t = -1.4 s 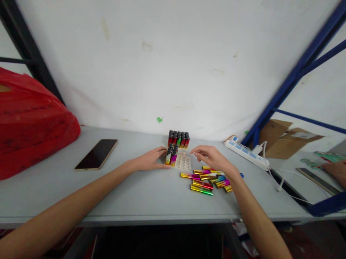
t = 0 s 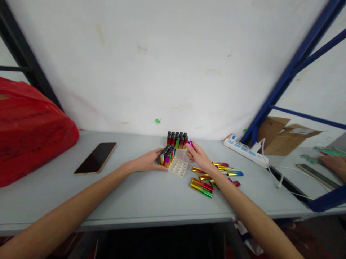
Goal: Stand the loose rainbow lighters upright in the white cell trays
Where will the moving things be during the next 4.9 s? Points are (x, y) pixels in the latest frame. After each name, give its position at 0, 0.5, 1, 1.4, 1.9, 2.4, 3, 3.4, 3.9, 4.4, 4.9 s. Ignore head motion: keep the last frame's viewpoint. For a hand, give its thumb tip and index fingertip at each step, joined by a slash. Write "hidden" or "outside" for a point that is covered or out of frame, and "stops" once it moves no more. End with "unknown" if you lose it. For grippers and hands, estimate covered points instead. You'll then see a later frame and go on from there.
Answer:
magenta and gold lighter: (190, 145) (190, 149) (190, 150) (189, 148) (180, 154) stops
blue and gold lighter: (234, 173) (234, 173) (234, 173) (234, 173) (234, 173) (234, 173) (234, 173) (232, 163) (230, 155) (192, 137) (190, 147)
silver and gold lighter: (225, 168) (225, 168) (225, 168) (225, 168) (225, 168) (224, 166) (223, 163) (220, 162) (216, 159) stops
red and gold lighter: hidden hidden hidden hidden hidden (207, 167) (205, 161) (203, 158) stops
magenta and gold lighter: (199, 170) (199, 170) (199, 170) (199, 170) (199, 170) (199, 170) (199, 163) stops
red and gold lighter: (203, 184) (203, 184) (203, 184) (203, 184) (203, 184) (203, 184) (202, 173) stops
green and gold lighter: (201, 190) (201, 190) (201, 190) (201, 190) (201, 190) (201, 190) (198, 175) stops
red and gold lighter: (236, 184) (236, 184) (236, 184) (236, 184) (236, 184) (236, 184) (235, 181) (228, 182) stops
right hand: (186, 144)/(184, 149) (184, 147)/(190, 157) (182, 147)/(188, 158) (183, 146)/(185, 154) (176, 153)/(181, 157) (193, 159)/(195, 160) (201, 178)/(199, 162) (222, 159)/(217, 158) (230, 158)/(232, 156) (192, 131)/(191, 135) (183, 144)/(190, 154)

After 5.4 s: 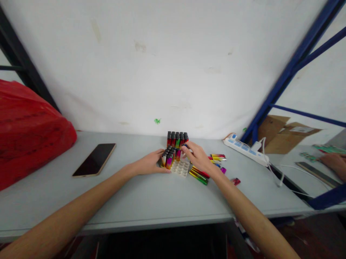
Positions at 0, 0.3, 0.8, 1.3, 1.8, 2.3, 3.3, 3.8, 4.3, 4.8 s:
blue and gold lighter: (188, 147) (183, 157) (179, 155) (178, 156) (178, 156) (178, 156) (178, 156) (178, 156) hidden hidden
red and gold lighter: (218, 155) (218, 155) (218, 155) (218, 155) (214, 154) (201, 143) (189, 151) (190, 153) (185, 158) (178, 158)
right hand: (182, 147)/(183, 153) (180, 152)/(184, 157) (176, 159)/(184, 163) (214, 145)/(209, 144) (216, 158)/(214, 156) (199, 136)/(198, 143) (186, 140)/(189, 155) (186, 145)/(184, 153) (174, 157)/(181, 161) (177, 158)/(186, 162)

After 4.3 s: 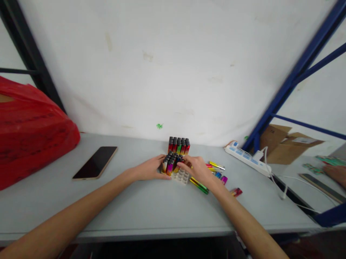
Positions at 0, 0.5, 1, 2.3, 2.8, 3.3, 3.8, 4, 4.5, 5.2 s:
red and gold lighter: (186, 164) (178, 164) (177, 164) (177, 164) (177, 164) hidden hidden hidden hidden hidden
silver and gold lighter: (217, 165) (217, 165) (216, 164) (195, 152) (192, 154) (179, 168) stops
red and gold lighter: (204, 164) (204, 164) (204, 164) (204, 164) (204, 164) (204, 164) (204, 164) (204, 164) (204, 152) (198, 154)
right hand: (175, 163)/(182, 168) (177, 163)/(187, 168) (216, 165)/(214, 163) (188, 149)/(193, 161) (187, 153)/(188, 161) (175, 165)/(183, 172) (194, 155)/(194, 160) (207, 159)/(204, 158) (202, 153)/(204, 153) unknown

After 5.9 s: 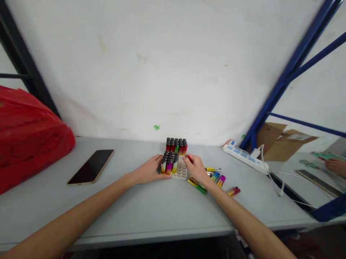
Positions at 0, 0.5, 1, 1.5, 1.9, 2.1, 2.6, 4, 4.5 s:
red and gold lighter: (189, 158) (182, 170) (175, 168) (170, 171) stops
magenta and gold lighter: (197, 168) (197, 168) (197, 168) (197, 168) (195, 156) (193, 154) (193, 151) (181, 163) (179, 162)
right hand: (182, 156)/(187, 165) (176, 163)/(184, 171) (171, 168)/(180, 173) (197, 166)/(197, 164) (193, 158)/(193, 158) (190, 153)/(190, 155) (188, 149)/(191, 158) (179, 161)/(183, 166) (199, 164)/(197, 162)

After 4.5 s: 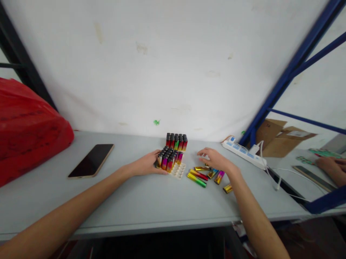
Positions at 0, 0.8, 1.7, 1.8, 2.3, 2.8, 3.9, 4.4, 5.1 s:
silver and gold lighter: (202, 168) (195, 150) (189, 153) (190, 154) (180, 160) stops
silver and gold lighter: (214, 165) (214, 165) (214, 165) (214, 165) hidden hidden (199, 146) (192, 153) (190, 152)
right hand: (198, 159)/(196, 157) (194, 144)/(192, 150) (187, 143)/(186, 157) (189, 144)/(185, 155) (181, 154)/(184, 158) (179, 158)/(184, 160) (198, 147)/(198, 147) (189, 146)/(188, 154) (184, 151)/(190, 160)

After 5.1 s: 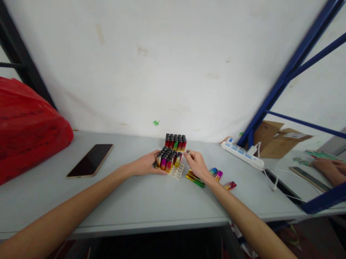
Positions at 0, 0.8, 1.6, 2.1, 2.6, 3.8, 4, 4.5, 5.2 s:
silver and gold lighter: (189, 153) (179, 162) (176, 163) (176, 163) (176, 163) (176, 163) (176, 163) hidden hidden
red and gold lighter: (197, 175) (197, 175) (197, 175) (197, 174) (196, 149) (189, 155) (186, 162) (176, 165) (174, 165)
right hand: (183, 151)/(189, 161) (176, 161)/(181, 163) (198, 152)/(193, 153) (197, 177)/(198, 174) (197, 143)/(194, 148) (183, 153)/(184, 159) (178, 158)/(184, 164) (172, 165)/(176, 166) (205, 160)/(205, 161)

